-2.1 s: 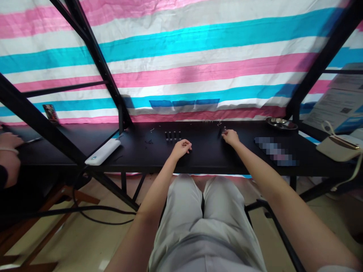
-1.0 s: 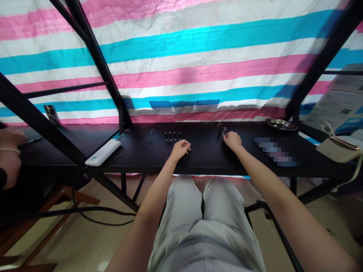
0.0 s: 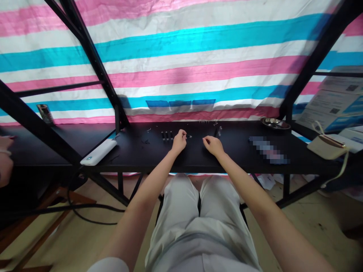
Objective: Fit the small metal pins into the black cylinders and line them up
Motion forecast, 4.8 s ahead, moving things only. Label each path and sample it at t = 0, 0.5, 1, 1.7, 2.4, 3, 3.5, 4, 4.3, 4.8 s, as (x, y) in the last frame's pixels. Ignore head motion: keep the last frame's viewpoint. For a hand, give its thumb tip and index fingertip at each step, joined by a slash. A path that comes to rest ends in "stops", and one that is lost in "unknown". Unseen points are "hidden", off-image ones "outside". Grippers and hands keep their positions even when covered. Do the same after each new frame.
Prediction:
black cylinder with metal tip: (185, 135) (190, 140) (191, 140) (190, 141) (191, 141) (192, 140) (192, 142) (194, 142) (194, 143) (216, 134)
left hand: (185, 136)/(186, 135) (194, 141)/(191, 140) (194, 142)/(192, 140) (192, 139)/(191, 142) (191, 138)/(190, 143) (190, 138)/(189, 142) (192, 140)/(190, 142) (194, 144)/(193, 142) (196, 145)/(193, 143) (194, 143)/(191, 144)
right hand: (204, 139)/(203, 141) (199, 142)/(198, 141) (200, 142)/(198, 142) (199, 142)/(198, 142) (200, 142)/(199, 141) (201, 143)/(200, 140) (200, 143)/(199, 142) (198, 145)/(195, 143) (197, 145)/(195, 145) (216, 135)/(216, 136)

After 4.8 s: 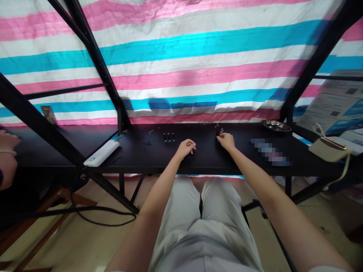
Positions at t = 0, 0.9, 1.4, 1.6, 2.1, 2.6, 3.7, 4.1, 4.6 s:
black cylinder with metal tip: (174, 137) (174, 137) (174, 137) (174, 137) (174, 136) (174, 135) (185, 133) (189, 139) (191, 141)
left hand: (196, 144)/(194, 145) (195, 145)/(194, 146) (195, 145)/(194, 146) (195, 145)/(194, 146) (182, 140)/(177, 131) (177, 138)/(177, 137) (187, 135)/(187, 136) (190, 138)/(188, 139) (193, 141)/(192, 140)
right hand: (218, 137)/(218, 138) (218, 138)/(220, 139) (218, 139)/(222, 139) (219, 139)/(222, 140) (221, 139)/(222, 142) (219, 136)/(220, 141) (200, 139)/(200, 143) (198, 140)/(196, 139) (200, 140)/(198, 142)

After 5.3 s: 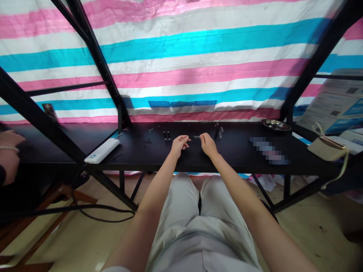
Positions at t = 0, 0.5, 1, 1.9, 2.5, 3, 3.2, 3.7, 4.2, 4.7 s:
black cylinder with metal tip: (188, 138) (192, 140) (193, 144) (216, 135) stops
black cylinder with metal tip: (168, 135) (168, 135) (168, 135) (168, 135) (168, 135) (168, 135) (168, 135) (168, 135) (169, 133) (188, 140)
left hand: (190, 137)/(188, 137) (194, 142)/(193, 141) (193, 141)/(192, 141) (193, 141)/(191, 142) (193, 141)/(191, 143) (193, 142)/(191, 143) (193, 142)/(191, 143) (188, 142)/(187, 139) (171, 136)/(170, 134) (189, 140)/(190, 140)
right hand: (202, 136)/(200, 138) (196, 140)/(195, 142) (194, 146)/(194, 147) (215, 137)/(217, 139) (217, 139)/(220, 140) (218, 139)/(221, 139) (218, 139)/(221, 140) (218, 139)/(221, 140) (220, 136)/(223, 130) (202, 143)/(199, 138)

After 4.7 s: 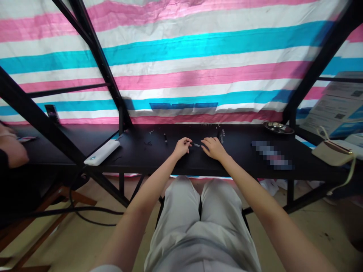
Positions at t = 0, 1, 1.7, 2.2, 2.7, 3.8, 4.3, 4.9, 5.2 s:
black cylinder with metal tip: (189, 143) (197, 147) (218, 142) (219, 141) (219, 141) (219, 141) (219, 141) hidden hidden
black cylinder with metal tip: (165, 138) (165, 138) (165, 138) (165, 138) (165, 138) (165, 138) (167, 138) (188, 141) (192, 145)
left hand: (190, 143)/(191, 142) (197, 148)/(199, 147) (195, 147)/(197, 148) (196, 147)/(197, 148) (195, 148)/(196, 148) (176, 141)/(162, 139) (174, 136)/(171, 134) (189, 140)/(189, 140) (196, 146)/(194, 144)
right hand: (203, 146)/(201, 141) (202, 149)/(200, 147) (217, 142)/(218, 144) (217, 143)/(218, 144) (218, 144)/(220, 146) (219, 140)/(228, 139) (224, 136)/(229, 137) (205, 146)/(203, 141) (201, 149)/(198, 141)

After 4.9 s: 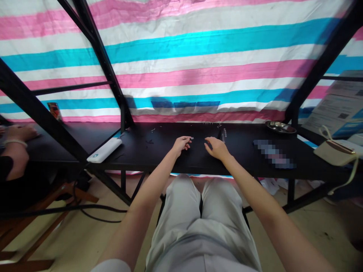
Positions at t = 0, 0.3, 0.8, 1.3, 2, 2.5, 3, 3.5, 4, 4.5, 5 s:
black cylinder with metal tip: (189, 139) (194, 143) (196, 144) (197, 144) (198, 146) (197, 145) (197, 145) (194, 144) (199, 147) (200, 148) (203, 147)
left hand: (191, 139)/(191, 139) (197, 144)/(196, 143) (199, 147)/(197, 144) (198, 146)/(196, 144) (197, 146)/(196, 144) (197, 144)/(195, 144) (195, 144)/(194, 143) (195, 144)/(194, 143) (199, 149)/(200, 147) stops
right hand: (206, 144)/(204, 140) (202, 147)/(200, 140) (202, 147)/(202, 147) (205, 145)/(204, 145) (204, 146)/(204, 146) (205, 146)/(205, 145) (204, 147)/(204, 146) (207, 144)/(207, 144) (203, 149)/(202, 149) (203, 150)/(202, 149) (205, 147)/(202, 146)

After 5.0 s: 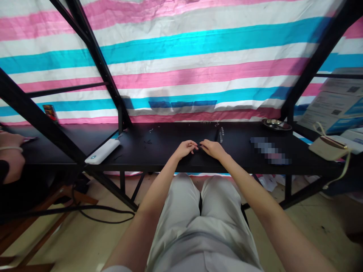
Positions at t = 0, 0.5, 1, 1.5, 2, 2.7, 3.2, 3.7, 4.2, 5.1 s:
black cylinder with metal tip: (200, 146) (217, 140) (218, 141) (218, 141) (218, 141) (219, 140) hidden hidden hidden hidden
black cylinder with metal tip: hidden hidden hidden hidden hidden (218, 135) (213, 137) (204, 136) (204, 140) (201, 142)
left hand: (196, 147)/(196, 146) (195, 145)/(195, 146) (194, 145)/(194, 146) (194, 146)/(194, 146) (195, 146)/(196, 147) (212, 144)/(215, 135) (211, 141)/(212, 139) (200, 137)/(201, 136) (201, 141)/(203, 140) (203, 144)/(202, 142)
right hand: (203, 146)/(200, 144) (216, 141)/(216, 142) (216, 141)/(218, 142) (218, 142)/(222, 144) (217, 143)/(222, 143) (218, 142)/(223, 143) (219, 142)/(220, 143) (211, 142)/(210, 141) (208, 143)/(207, 138) (206, 145)/(203, 142)

